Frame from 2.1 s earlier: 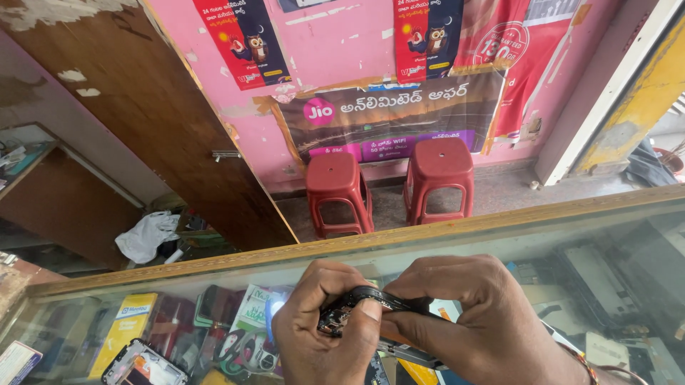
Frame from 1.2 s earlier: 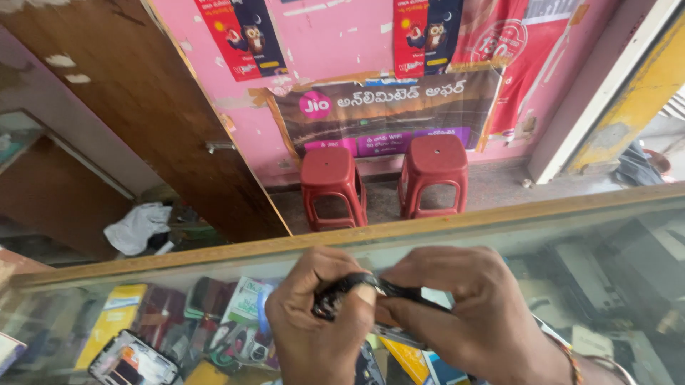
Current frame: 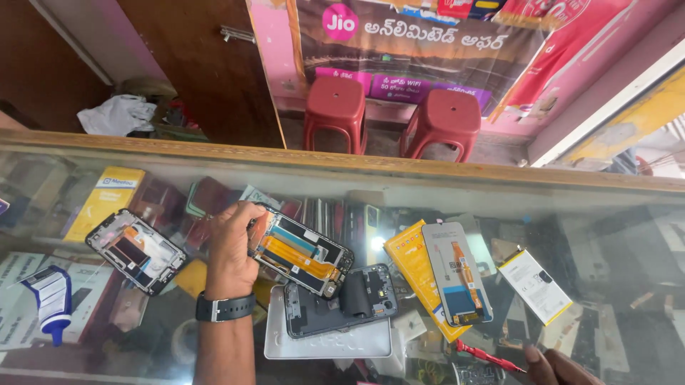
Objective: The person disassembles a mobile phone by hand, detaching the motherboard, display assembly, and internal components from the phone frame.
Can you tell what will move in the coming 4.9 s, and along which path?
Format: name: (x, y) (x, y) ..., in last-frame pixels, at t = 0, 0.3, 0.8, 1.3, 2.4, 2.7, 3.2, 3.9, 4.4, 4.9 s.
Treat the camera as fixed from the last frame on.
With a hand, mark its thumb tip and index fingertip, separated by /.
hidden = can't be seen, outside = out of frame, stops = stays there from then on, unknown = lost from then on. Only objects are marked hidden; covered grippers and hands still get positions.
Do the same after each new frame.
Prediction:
phone frame with orange flex cables: (296, 252) (338, 264) (402, 282) (422, 324) (388, 318) (384, 314) (373, 329) (370, 328) (369, 321) (369, 319)
left hand: (259, 209)/(256, 219) (309, 208)/(301, 224) (378, 222)/(368, 232) (401, 254)/(398, 261) (385, 255)/(386, 253) (371, 258)/(385, 248) (338, 283)/(364, 238) (346, 272)/(363, 265) (347, 270)/(360, 264) (342, 271)/(353, 262)
right hand: (534, 349)/(535, 356) (561, 346)/(555, 363) (619, 342)/(604, 363) (611, 347)/(593, 369) (412, 344)/(426, 321) (413, 342)/(423, 321) (413, 353)/(405, 325) (400, 354)/(419, 332) (396, 350)/(412, 328) (386, 345)/(413, 322)

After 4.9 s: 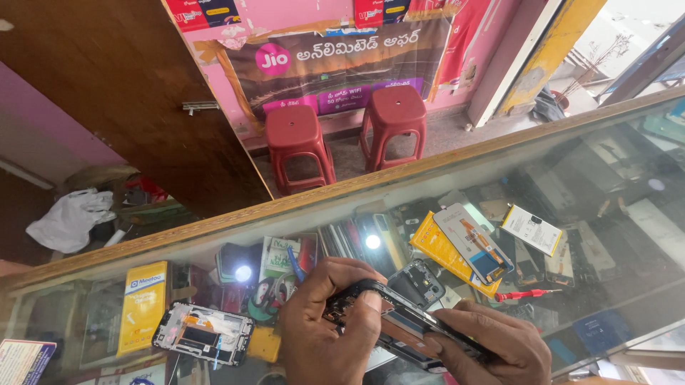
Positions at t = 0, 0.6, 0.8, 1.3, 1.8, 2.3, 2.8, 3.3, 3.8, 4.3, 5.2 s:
phone frame with orange flex cables: (405, 330) (407, 324) (409, 326) (413, 321) (413, 320) (412, 321) (406, 331) (413, 334) (398, 325) (400, 324) (401, 303)
left hand: (369, 299)/(376, 288) (377, 309)/(377, 296) (378, 311)/(379, 296) (383, 304)/(382, 293) (380, 301)/(381, 288) (377, 307)/(381, 290) (363, 300)/(367, 246) (363, 305)/(365, 250) (360, 290)/(368, 260) (366, 295)/(374, 289) (364, 264)/(362, 243)
right hand: (426, 347)/(438, 318) (434, 341)/(445, 314) (433, 340)/(444, 315) (436, 338)/(447, 312) (436, 344)/(447, 315) (436, 343)/(445, 316) (448, 337)/(432, 324) (456, 329)/(443, 312) (431, 341)/(436, 315) (431, 343)/(435, 315) (429, 298)/(427, 282)

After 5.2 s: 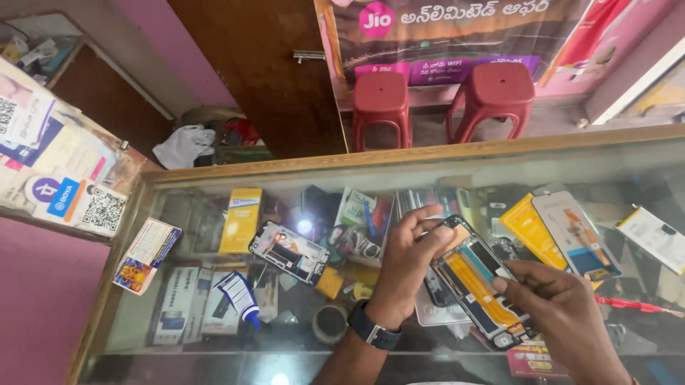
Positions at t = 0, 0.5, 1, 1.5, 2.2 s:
phone frame with orange flex cables: (476, 282) (487, 306) (501, 282) (509, 259) (507, 234)
left hand: (450, 234)/(449, 215) (477, 310)/(454, 261) (458, 258)/(490, 227) (457, 236)/(505, 203) (465, 209)/(544, 182)
right hand: (506, 287)/(505, 272) (507, 342)/(506, 313) (598, 366)/(604, 321) (617, 328)/(609, 313) (562, 298)/(555, 299)

